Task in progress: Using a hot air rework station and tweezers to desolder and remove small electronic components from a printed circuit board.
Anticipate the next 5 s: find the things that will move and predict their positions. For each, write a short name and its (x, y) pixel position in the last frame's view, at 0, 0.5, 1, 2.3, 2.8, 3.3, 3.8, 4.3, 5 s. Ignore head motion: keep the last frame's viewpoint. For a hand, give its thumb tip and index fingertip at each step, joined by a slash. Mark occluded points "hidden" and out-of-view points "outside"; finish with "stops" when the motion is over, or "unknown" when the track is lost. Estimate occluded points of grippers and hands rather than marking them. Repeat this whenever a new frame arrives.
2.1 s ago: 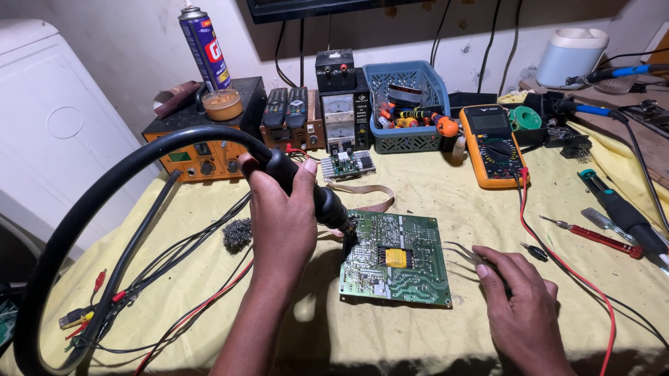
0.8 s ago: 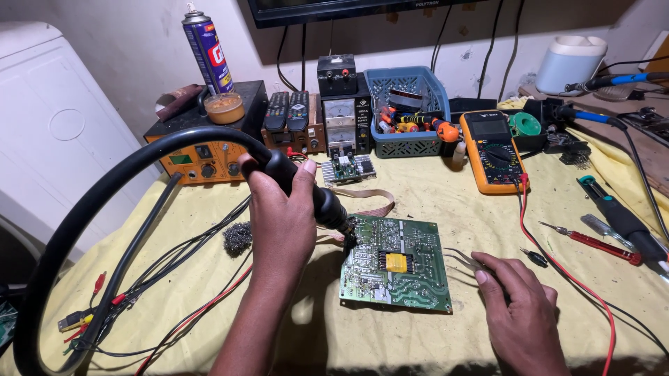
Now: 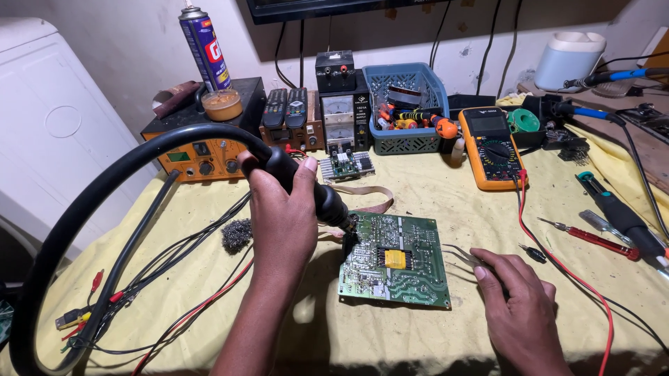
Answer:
black hot air gun with hose: (323, 201) (319, 203) (313, 202) stops
curved metal tweezers: (468, 260) (468, 260) (461, 249) (381, 241) stops
left hand: (307, 159)/(267, 152) (303, 163)/(267, 155) (296, 162)/(262, 157) (292, 167)/(246, 160) stops
right hand: (481, 270)/(471, 254) (479, 270)/(471, 254) (461, 260)/(456, 238) (392, 243)/(387, 233) stops

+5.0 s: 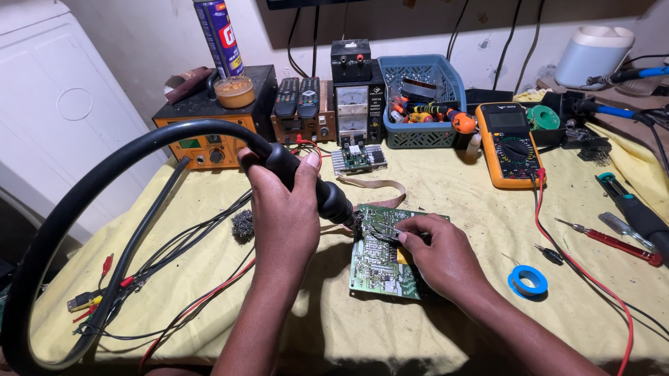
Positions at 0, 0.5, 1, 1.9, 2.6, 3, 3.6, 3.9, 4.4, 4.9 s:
curved metal tweezers: (393, 235) (393, 234) (394, 235) (403, 232) (430, 230) (470, 248) (476, 261) stops
left hand: (308, 158)/(262, 150) (308, 158)/(263, 151) (309, 159)/(263, 151) (320, 159)/(272, 147) (322, 156)/(285, 150) (325, 154)/(287, 145) (325, 152)/(292, 149) (322, 150)/(281, 139) stops
right hand: (405, 235)/(398, 225) (405, 234)/(398, 224) (405, 235)/(398, 226) (415, 233)/(406, 223) (438, 234)/(429, 228) (480, 258)/(468, 242) (484, 272)/(477, 248) stops

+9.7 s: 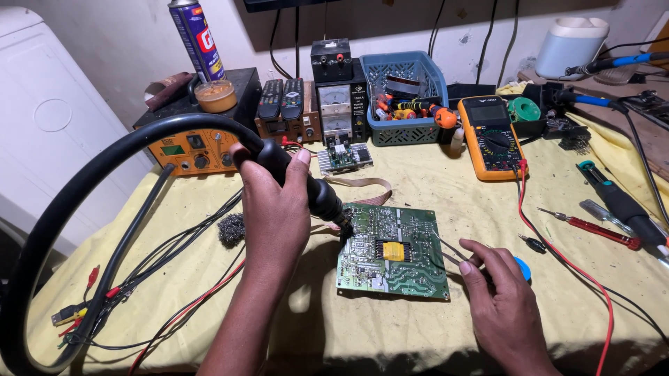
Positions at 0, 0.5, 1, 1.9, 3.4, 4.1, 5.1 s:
curved metal tweezers: (459, 256) (459, 257) (459, 258) (401, 241) (378, 230) (382, 213) (379, 220)
left hand: (300, 152)/(260, 145) (303, 152)/(269, 146) (295, 151)/(258, 149) (291, 157)/(252, 151) (287, 158)/(250, 153) (283, 161)/(235, 153) (285, 159)/(236, 151)
right hand: (467, 266)/(459, 244) (467, 266)/(460, 244) (466, 265)/(460, 245) (407, 242)/(402, 225) (387, 234)/(382, 223) (383, 211)/(372, 199) (392, 221)/(379, 213)

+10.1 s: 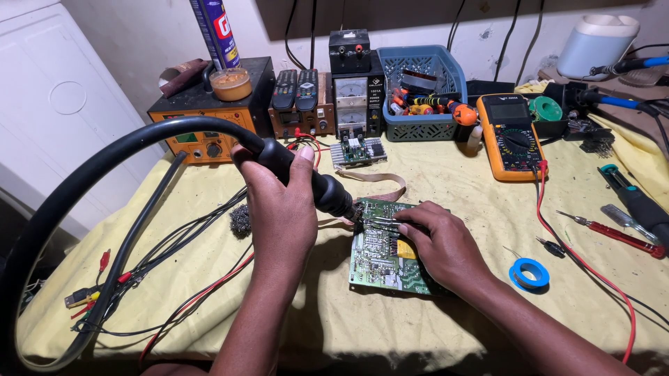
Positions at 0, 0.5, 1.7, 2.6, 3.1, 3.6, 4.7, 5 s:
curved metal tweezers: (392, 222) (391, 222) (409, 218) (445, 244) (448, 249) stops
left hand: (301, 154)/(257, 144) (298, 153)/(254, 143) (308, 151)/(262, 142) (309, 145)/(271, 143) (315, 143)/(278, 142) (316, 143)/(279, 141) (319, 147)/(279, 140) (311, 144)/(268, 135)
right hand: (405, 225)/(394, 214) (404, 225)/(393, 214) (421, 222)/(409, 209) (459, 250)/(448, 238) (462, 256)/(451, 242) (464, 256)/(453, 241) stops

